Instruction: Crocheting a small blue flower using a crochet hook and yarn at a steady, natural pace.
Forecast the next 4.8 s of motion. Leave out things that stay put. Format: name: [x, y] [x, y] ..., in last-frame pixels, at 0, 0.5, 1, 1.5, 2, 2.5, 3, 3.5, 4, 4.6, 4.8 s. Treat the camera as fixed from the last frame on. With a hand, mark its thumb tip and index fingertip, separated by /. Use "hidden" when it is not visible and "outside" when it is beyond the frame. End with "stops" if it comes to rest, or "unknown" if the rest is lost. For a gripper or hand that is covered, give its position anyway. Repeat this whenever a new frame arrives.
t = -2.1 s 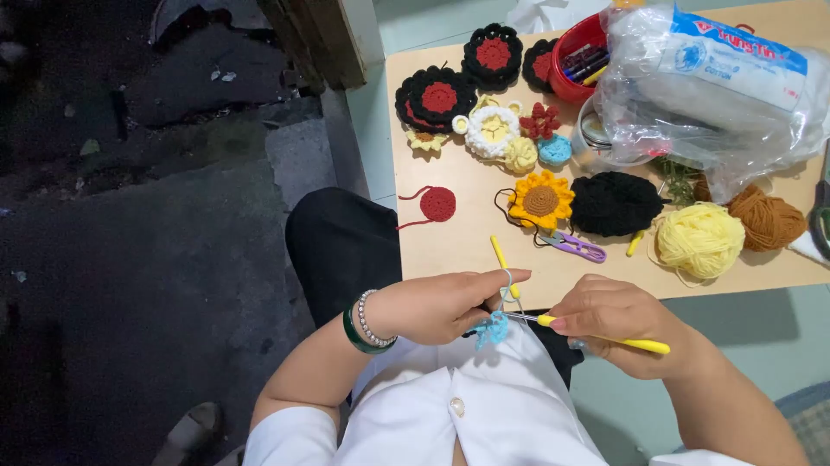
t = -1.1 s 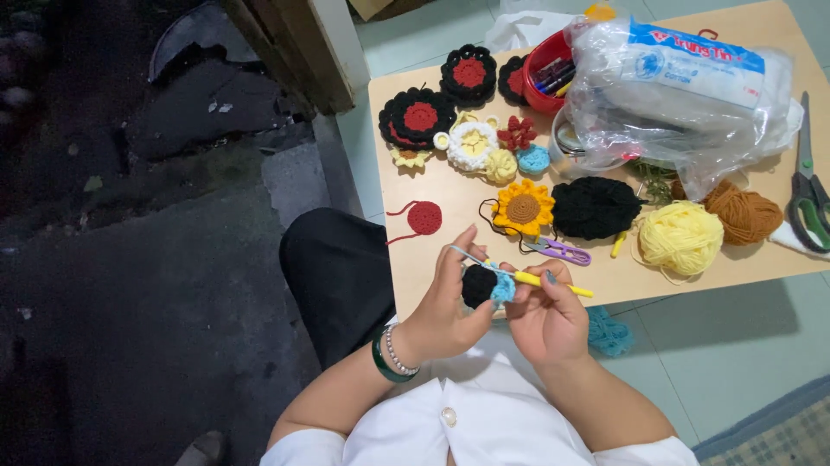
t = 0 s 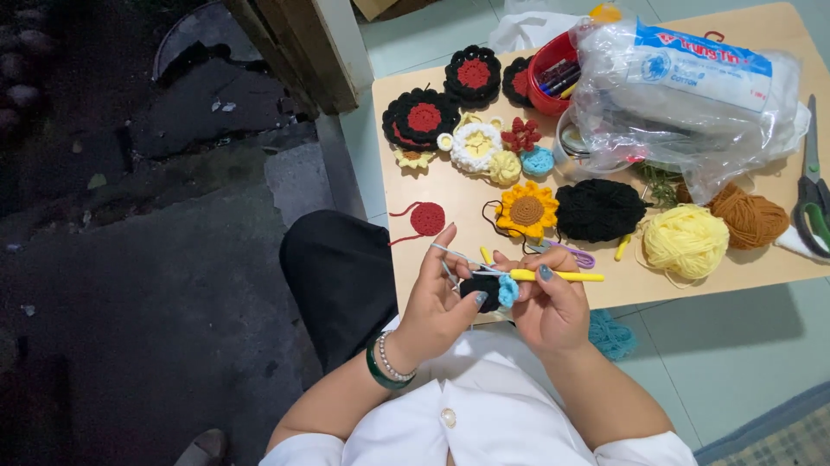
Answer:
yellow-handled crochet hook: [545, 276] [555, 295] [561, 314] [547, 282] [538, 287] [538, 283] [561, 291] [571, 287] [560, 328] [556, 301] [542, 316]
blue and black crochet flower: [490, 291] [473, 276] [480, 283] [480, 288] [477, 286] [482, 289] [480, 287] [480, 284] [471, 282] stops
left hand: [478, 297]/[446, 229] [481, 290]/[410, 248] [484, 307]/[423, 246] [479, 303]/[444, 233] [462, 279]/[454, 237] [471, 294]/[476, 280] [487, 302]/[476, 276] [487, 301]/[476, 275] [480, 301]/[451, 290] [468, 290]/[444, 280] [466, 293]/[455, 275]
right hand: [542, 272]/[534, 271] [540, 289]/[533, 287] [549, 310]/[542, 302] [550, 279]/[542, 276] [540, 283]/[537, 281] [542, 280]/[538, 276] [558, 289]/[549, 288] [551, 290]/[541, 288] [543, 319]/[531, 314] [530, 293]/[522, 292] [513, 305]/[504, 300]

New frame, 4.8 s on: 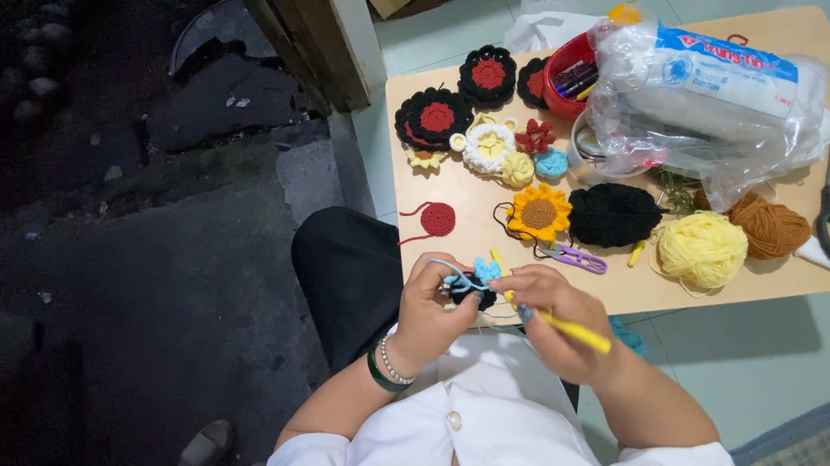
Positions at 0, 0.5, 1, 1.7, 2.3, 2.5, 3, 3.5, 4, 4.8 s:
yellow-handled crochet hook: [552, 320] [561, 254] [568, 305] [545, 364] [531, 368] [538, 335] [525, 339] [515, 337] [511, 329] [480, 322]
blue and black crochet flower: [475, 282] [477, 290] [474, 284] [474, 291] [473, 293] [476, 285] [473, 273] [476, 261] [470, 257] [456, 263]
left hand: [475, 294]/[465, 276] [475, 297]/[468, 280] [479, 297]/[453, 283] [477, 303]/[457, 288] [480, 303]/[455, 293] [485, 302]/[461, 280] [481, 289]/[459, 270] [484, 280]/[451, 245] [479, 273]/[450, 229] [459, 280]/[447, 232]
right hand: [523, 308]/[514, 302] [542, 253]/[534, 257] [534, 299]/[525, 298] [530, 353]/[521, 348] [514, 364]/[518, 360] [532, 340]/[526, 328] [514, 313]/[493, 306] [500, 337]/[502, 322] [503, 318]/[499, 312] [465, 309]/[465, 313]

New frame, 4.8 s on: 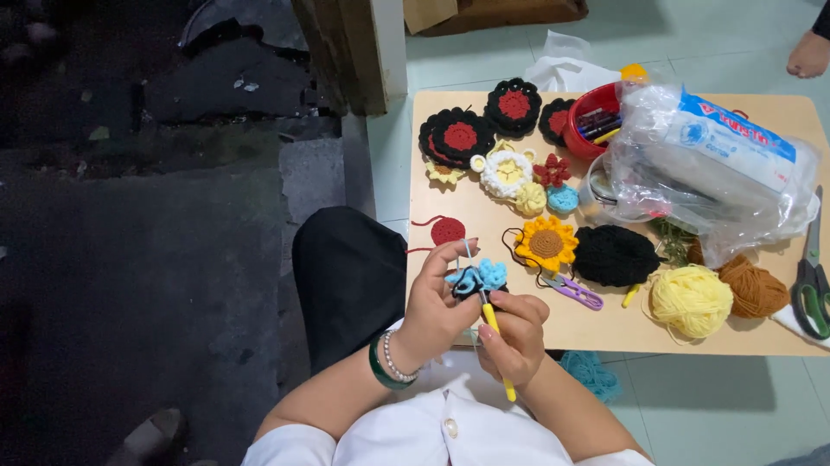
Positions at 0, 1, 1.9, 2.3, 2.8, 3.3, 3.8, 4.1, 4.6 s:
yellow-handled crochet hook: [497, 340] [522, 363] [547, 299] [558, 306] [561, 311] [568, 324] [567, 338] [559, 326] [561, 327]
blue and black crochet flower: [479, 280] [478, 292] [485, 287] [482, 292] [484, 302] [486, 308] [487, 314] [486, 311] [487, 318]
left hand: [478, 296]/[474, 248] [471, 297]/[480, 254] [490, 296]/[492, 251] [482, 288]/[492, 256] [484, 299]/[498, 265] [481, 305]/[502, 275] [487, 312]/[509, 287] [478, 315]/[508, 282] [480, 314]/[509, 282]
right hand: [481, 326]/[485, 329] [508, 354]/[502, 351] [552, 296]/[539, 290] [555, 301]/[544, 293] [557, 312]/[544, 304] [559, 324]/[544, 322] [556, 340]/[542, 330] [555, 324]/[545, 317] [553, 327]/[539, 323]

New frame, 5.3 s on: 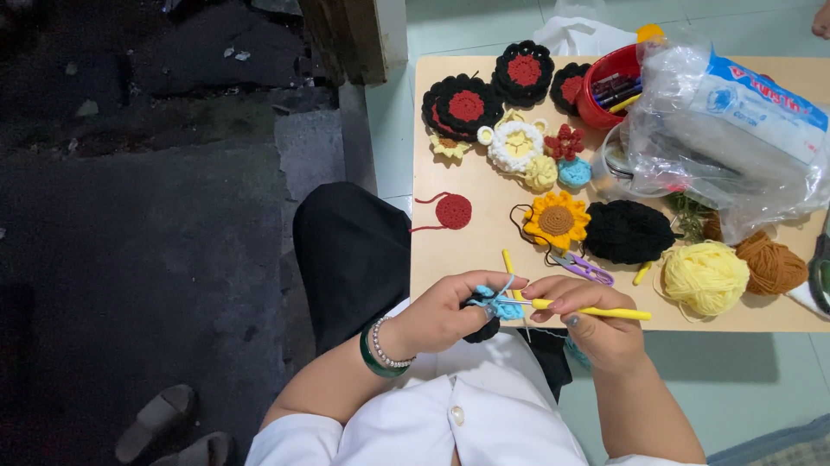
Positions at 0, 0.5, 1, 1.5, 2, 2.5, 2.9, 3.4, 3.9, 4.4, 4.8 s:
yellow-handled crochet hook: [577, 309] [582, 320] [587, 331] [579, 320] [578, 318] [583, 320] [584, 326] [590, 318] [574, 300] [558, 291] [578, 302]
left hand: [488, 308]/[523, 277] [486, 311]/[527, 281] [487, 321]/[533, 306] [489, 313]/[517, 282] [497, 311]/[520, 279] [494, 314]/[526, 286] [489, 319]/[527, 292] [490, 323]/[529, 288] [500, 319]/[522, 276] [498, 304]/[513, 267] [499, 304]/[513, 269]
right hand: [567, 313]/[553, 312] [570, 318]/[552, 318] [571, 336]/[553, 328] [565, 322]/[552, 314] [566, 318]/[556, 311] [570, 324]/[559, 320] [574, 329]/[558, 331] [579, 321]/[562, 314] [573, 299]/[559, 296] [564, 288]/[550, 284] [579, 296]/[563, 292]

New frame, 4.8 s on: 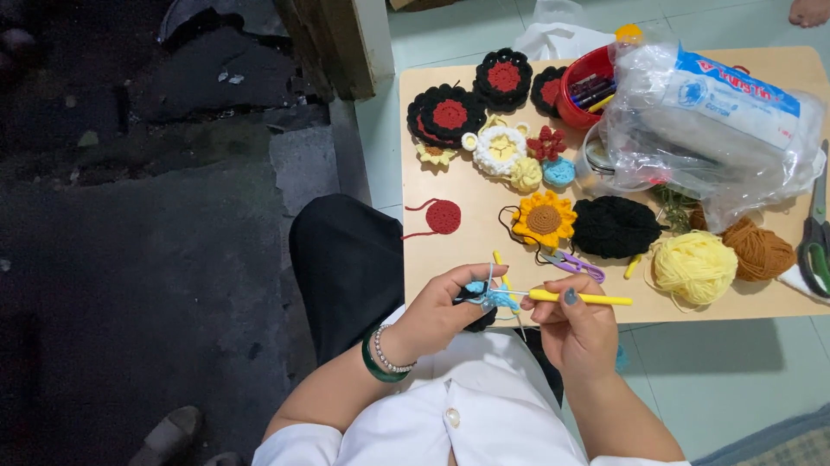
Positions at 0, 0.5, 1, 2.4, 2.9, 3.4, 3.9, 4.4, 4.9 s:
yellow-handled crochet hook: [565, 296] [579, 305] [574, 283] [524, 337] [529, 313] [569, 315] [539, 319] [523, 315] [530, 285]
blue and black crochet flower: [490, 300] [489, 300] [489, 305] [487, 288] [491, 277] [534, 257] [516, 266] [516, 260] [488, 267]
left hand: [488, 304]/[501, 268] [489, 306]/[502, 273] [487, 310]/[508, 278] [462, 292]/[484, 250] [453, 273]/[468, 279] [487, 260]/[487, 244] [486, 272]/[492, 247] [487, 269]/[497, 259] [453, 228]/[468, 219]
right hand: [566, 290]/[550, 288] [579, 300]/[557, 299] [565, 276]/[551, 285] [510, 323]/[501, 307] [515, 300]/[504, 290] [549, 301]/[538, 299] [526, 309]/[511, 307] [506, 296]/[496, 296] [509, 279]/[504, 271]

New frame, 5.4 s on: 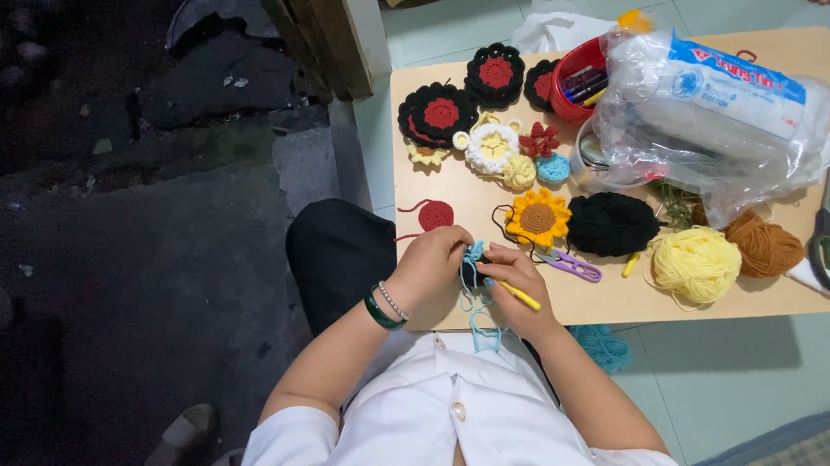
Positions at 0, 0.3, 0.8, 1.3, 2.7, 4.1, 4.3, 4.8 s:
yellow-handled crochet hook: [506, 285] [487, 296] [497, 283] [515, 312] [582, 308] [607, 283] [618, 290] [615, 297]
blue and black crochet flower: [476, 263] [468, 265] [476, 255] [482, 263] [519, 281] [550, 270] [555, 276] [552, 280]
left hand: [463, 246]/[475, 242] [450, 238]/[466, 233] [430, 216]/[430, 197] [474, 276]/[477, 255] [480, 265]/[483, 257] [483, 294]/[479, 282] [466, 274]/[468, 273] [491, 263]/[503, 262]
right hand: [489, 279]/[479, 267] [479, 290]/[464, 279] [481, 278]/[479, 266] [490, 297]/[489, 286] [556, 296]/[549, 290] [599, 274]/[595, 272] [598, 282]/[594, 281] [592, 293]/[585, 284]

